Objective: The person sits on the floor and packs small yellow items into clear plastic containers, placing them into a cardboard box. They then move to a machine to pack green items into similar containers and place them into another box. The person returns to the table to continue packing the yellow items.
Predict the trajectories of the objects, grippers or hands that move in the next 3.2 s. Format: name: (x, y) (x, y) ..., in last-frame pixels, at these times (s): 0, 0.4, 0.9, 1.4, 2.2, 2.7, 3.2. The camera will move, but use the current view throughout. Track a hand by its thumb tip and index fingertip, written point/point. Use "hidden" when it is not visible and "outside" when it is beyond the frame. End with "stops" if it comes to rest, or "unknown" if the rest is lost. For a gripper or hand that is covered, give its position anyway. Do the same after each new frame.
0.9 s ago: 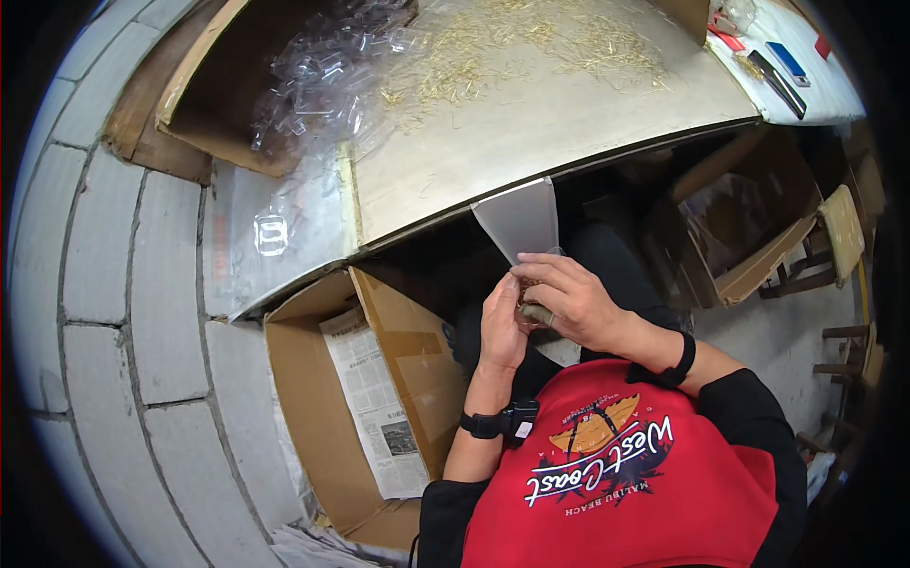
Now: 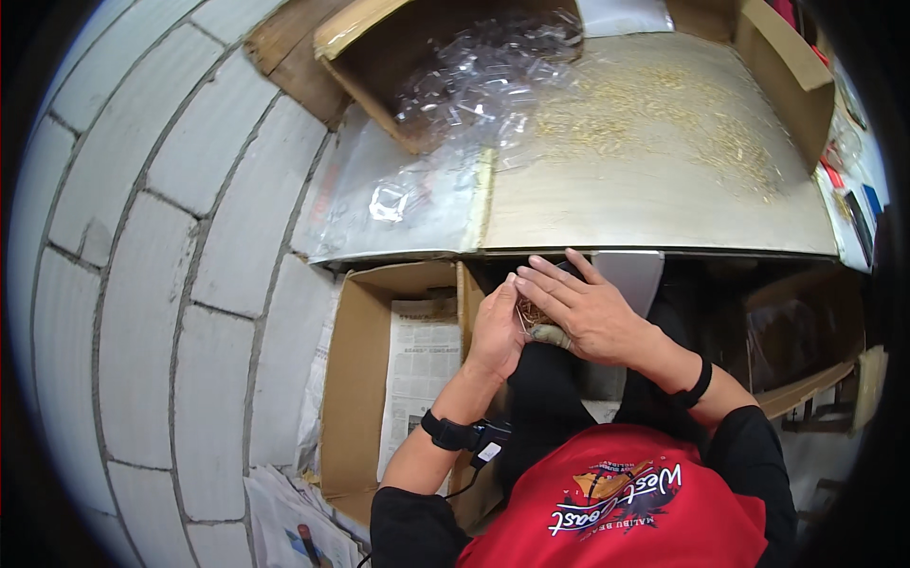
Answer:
clear plastic container filled with gold pins: (533, 308) (435, 295) (411, 316) (414, 322) (418, 306) hidden hidden
pile of loose gold pins: (647, 116) (647, 116) (647, 116) (647, 116) (649, 114) (650, 112) (657, 136)
left hand: (509, 275)/(537, 275) (408, 286)/(427, 282) (399, 323)/(404, 320) (414, 330)/(414, 330) (412, 390)/(415, 394) (457, 232)/(457, 227) (526, 162)/(500, 147)
right hand: (542, 331)/(527, 282) (469, 319)/(444, 266) (646, 290)/(634, 260) (623, 298)/(604, 277) (599, 323)/(578, 308) (598, 164)/(606, 141) (648, 185)/(642, 157)

